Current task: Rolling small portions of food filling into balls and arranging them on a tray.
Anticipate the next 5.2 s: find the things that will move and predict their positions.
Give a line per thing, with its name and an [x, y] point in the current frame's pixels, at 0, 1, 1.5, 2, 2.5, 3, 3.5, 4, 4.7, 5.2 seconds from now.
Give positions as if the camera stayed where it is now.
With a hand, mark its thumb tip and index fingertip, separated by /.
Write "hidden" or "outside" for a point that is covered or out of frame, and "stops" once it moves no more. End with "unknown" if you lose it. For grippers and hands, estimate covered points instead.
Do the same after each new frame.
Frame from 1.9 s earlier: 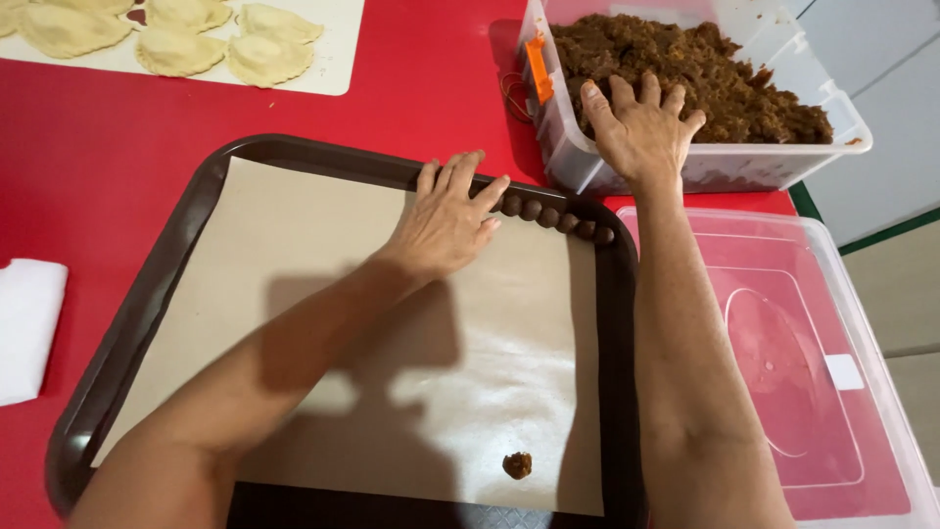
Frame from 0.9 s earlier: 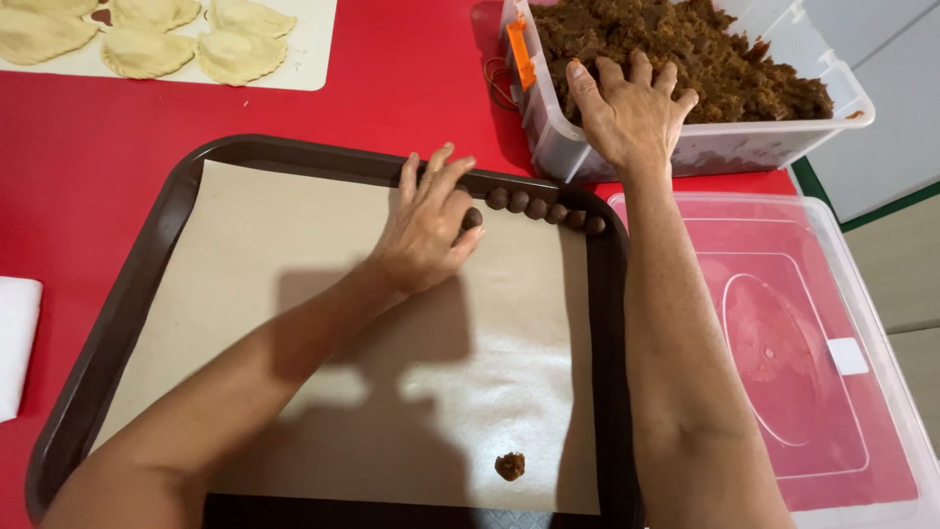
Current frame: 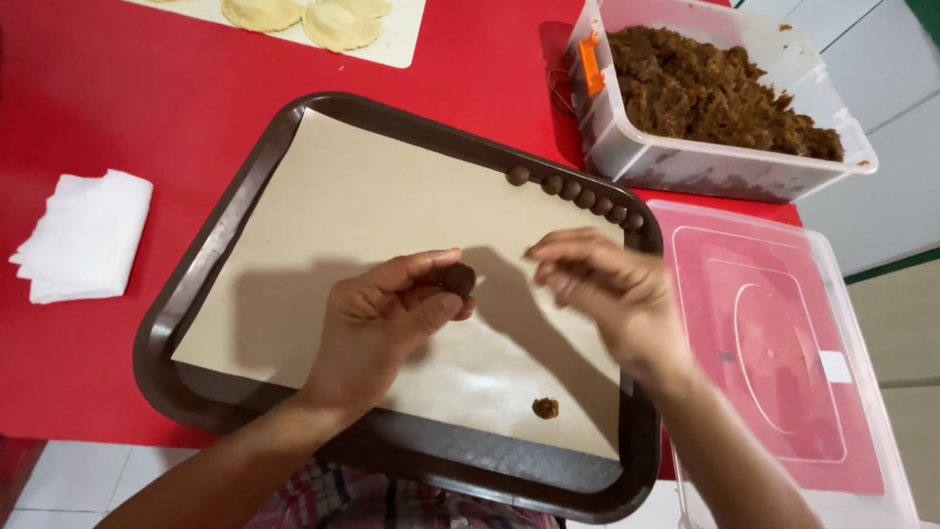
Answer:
small brown filling ball: [458, 278] [498, 338] [511, 338] [623, 251] [631, 234] [631, 234] [636, 243] [541, 341] [527, 345] [520, 345]
left hand: [457, 307]/[455, 258] [494, 362]/[500, 315] [510, 357]/[515, 308] [391, 331]/[388, 294] [352, 336]/[350, 308] [352, 330]/[350, 311] [347, 327]/[351, 310] [523, 352]/[536, 330] [529, 369]/[514, 339] [512, 363]/[513, 329]
right hand: [550, 277]/[539, 254] [511, 351]/[501, 317] [527, 346]/[511, 314] [620, 262]/[621, 240] [667, 233]/[665, 207] [635, 240]/[648, 226] [626, 251]/[636, 245] [550, 364]/[545, 320] [544, 361]/[546, 354] [565, 348]/[545, 337]

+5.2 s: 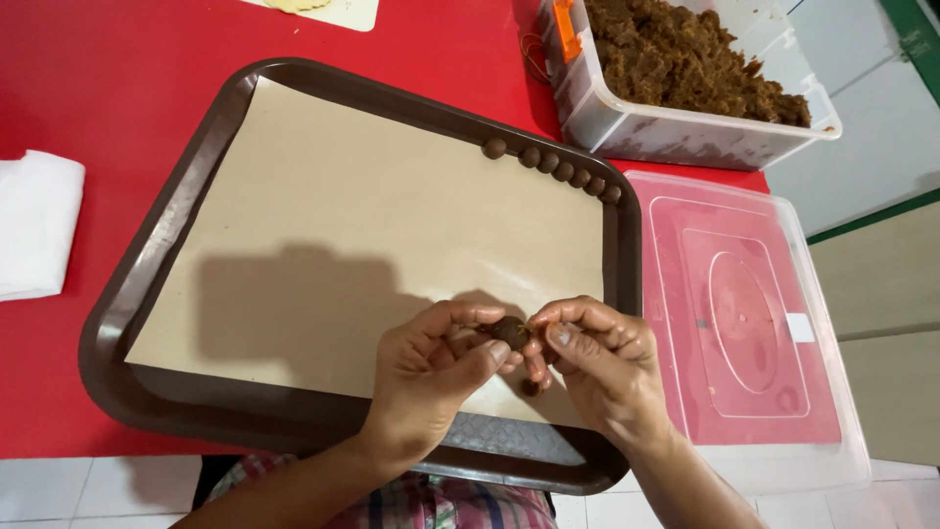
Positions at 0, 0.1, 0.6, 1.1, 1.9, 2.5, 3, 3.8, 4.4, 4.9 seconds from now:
small brown filling ball: [510, 332] [503, 329] [410, 302] [418, 319] [409, 332] [399, 345] hidden hidden [608, 211] [611, 210]
left hand: [502, 351]/[501, 316] [495, 347]/[493, 314] [390, 264]/[441, 275] [417, 264]/[457, 251] [374, 257]/[426, 204] [380, 245]/[451, 218] [349, 345]/[332, 240] [559, 248]/[557, 236] [591, 225]/[582, 221] [540, 189]/[535, 164]
right hand: [555, 332]/[534, 321] [564, 310]/[543, 310] [647, 95]/[646, 113] [447, 213]/[444, 129] [342, 363]/[309, 239] [387, 384]/[332, 238] [376, 345]/[346, 221] [754, 316]/[764, 262] [779, 388]/[778, 350] [780, 397]/[776, 359]

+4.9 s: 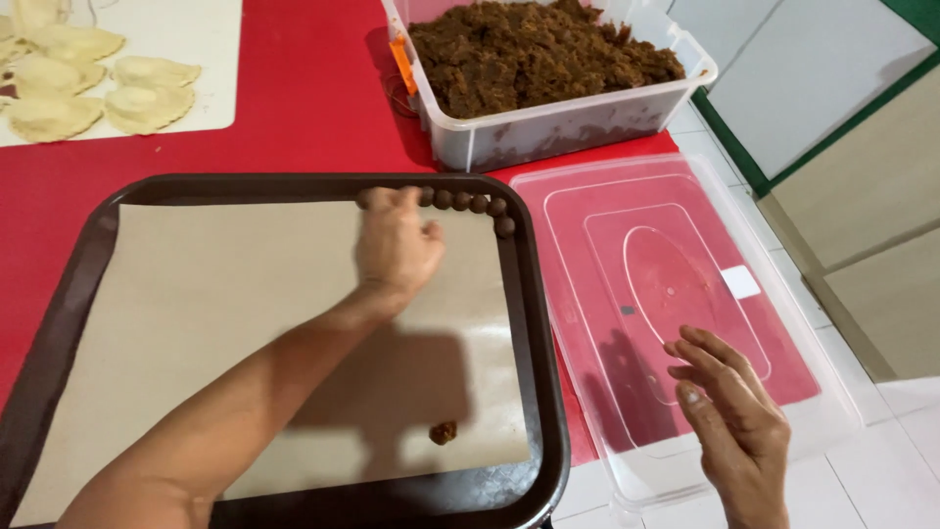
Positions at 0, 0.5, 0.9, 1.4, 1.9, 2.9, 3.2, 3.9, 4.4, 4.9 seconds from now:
small brown filling ball: [364, 198] [378, 194] [387, 194] [384, 193] [401, 226] hidden hidden hidden [393, 198] [393, 198]
left hand: [428, 227]/[417, 204] [384, 211]/[376, 194] [387, 207]/[378, 180] [391, 195]/[381, 189] [392, 224]/[407, 212] [431, 211]/[433, 175] [420, 223]/[424, 202] [435, 195]/[404, 177] [402, 208]/[379, 194] [476, 259]/[474, 236]
right hand: [683, 388]/[674, 345] [673, 384]/[664, 345] [682, 387]/[672, 348] [689, 392]/[680, 353] [683, 390]/[672, 351] [702, 404]/[694, 364] [705, 406]/[702, 364] [710, 405]/[702, 365] [706, 398]/[699, 358] [704, 398]/[694, 358]

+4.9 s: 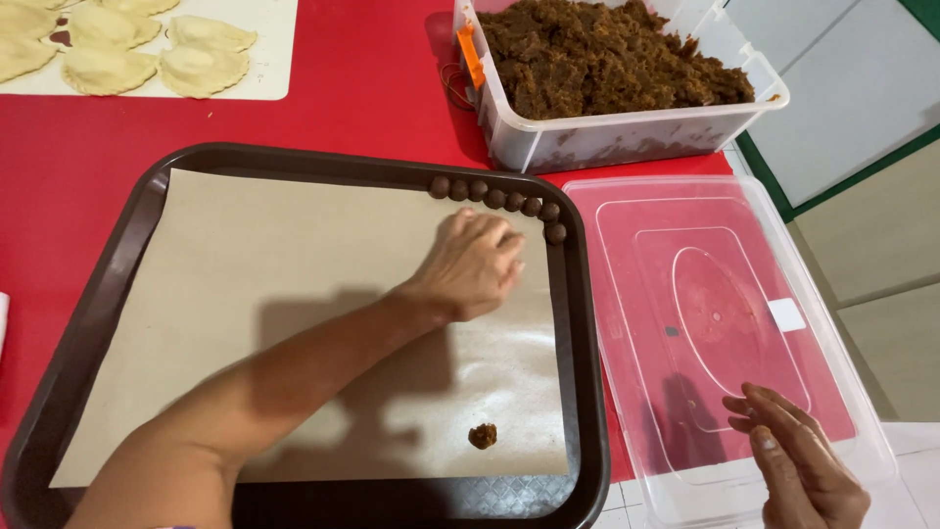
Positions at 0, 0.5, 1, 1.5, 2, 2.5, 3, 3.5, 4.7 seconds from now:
left hand: [524, 264]/[520, 239] [536, 254]/[539, 228] [301, 294]/[293, 284] [186, 319]/[177, 299] [184, 309]/[182, 294] [186, 314]/[184, 302] [219, 311]/[212, 302] [226, 307]/[227, 297] [169, 333]/[240, 297]
right hand: [759, 434]/[750, 392] [774, 431]/[768, 386] [605, 97]/[606, 88] [555, 88]/[574, 78] [566, 85]/[573, 75] [575, 86]/[574, 68] [584, 89]/[587, 74] [598, 54]/[593, 38] [110, 414]/[96, 374]

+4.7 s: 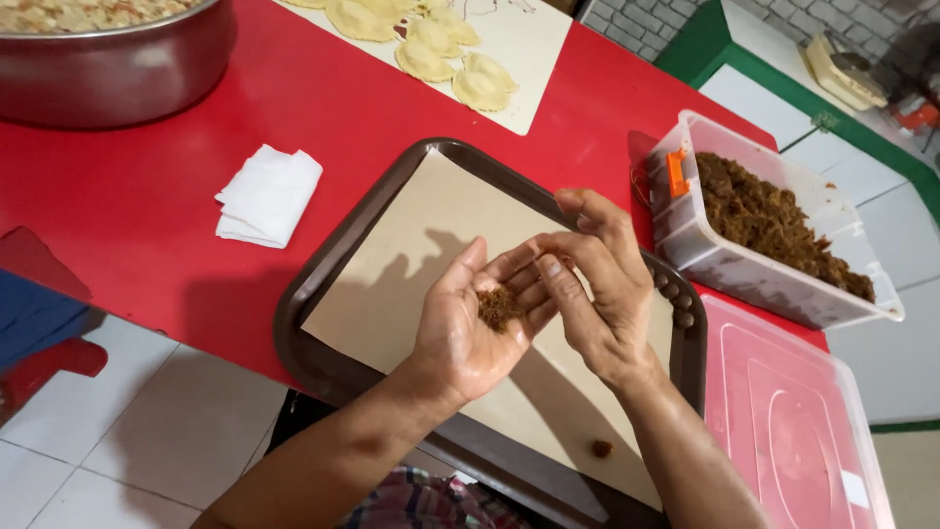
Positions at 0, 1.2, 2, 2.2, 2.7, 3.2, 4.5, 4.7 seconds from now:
small brown filling ball: [496, 307] [538, 350] [501, 321] [500, 327] [508, 330] [509, 331] [698, 318] [673, 329]
left hand: [479, 243]/[540, 244] [528, 271]/[595, 284] [489, 294]/[514, 307] [491, 304]/[512, 315] [498, 305]/[520, 318] [504, 304]/[527, 320] [697, 277]/[702, 300] [683, 296]/[681, 308]
right hand: [547, 264]/[534, 240] [667, 299]/[631, 206] [729, 216]/[730, 208] [707, 220]/[710, 220] [721, 220]/[718, 226] [714, 216]/[719, 232] [722, 316]/[713, 306] [689, 329]/[690, 309]

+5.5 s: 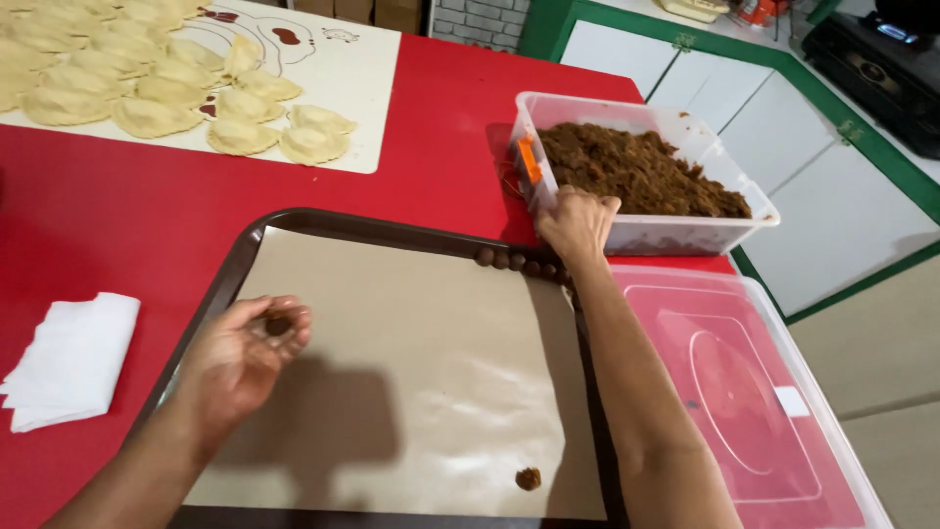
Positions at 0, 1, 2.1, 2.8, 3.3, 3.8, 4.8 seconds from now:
small brown filling ball: [276, 325] [297, 341] [400, 369] [425, 401] [447, 429] hidden hidden
clear plastic tub of brown filling: [640, 176] [554, 163] [552, 171] stops
left hand: [270, 299]/[289, 303] [291, 317]/[307, 320] [379, 331]/[417, 310] [410, 387]/[423, 340] [425, 358]/[475, 347] [356, 521]/[312, 389] [386, 373]/[436, 341]
right hand: [539, 206]/[560, 207] [436, 164]/[449, 175] [429, 314]/[424, 272] [398, 383]/[384, 315] [410, 395]/[371, 304] [375, 426]/[367, 313] [360, 512]/[291, 414]

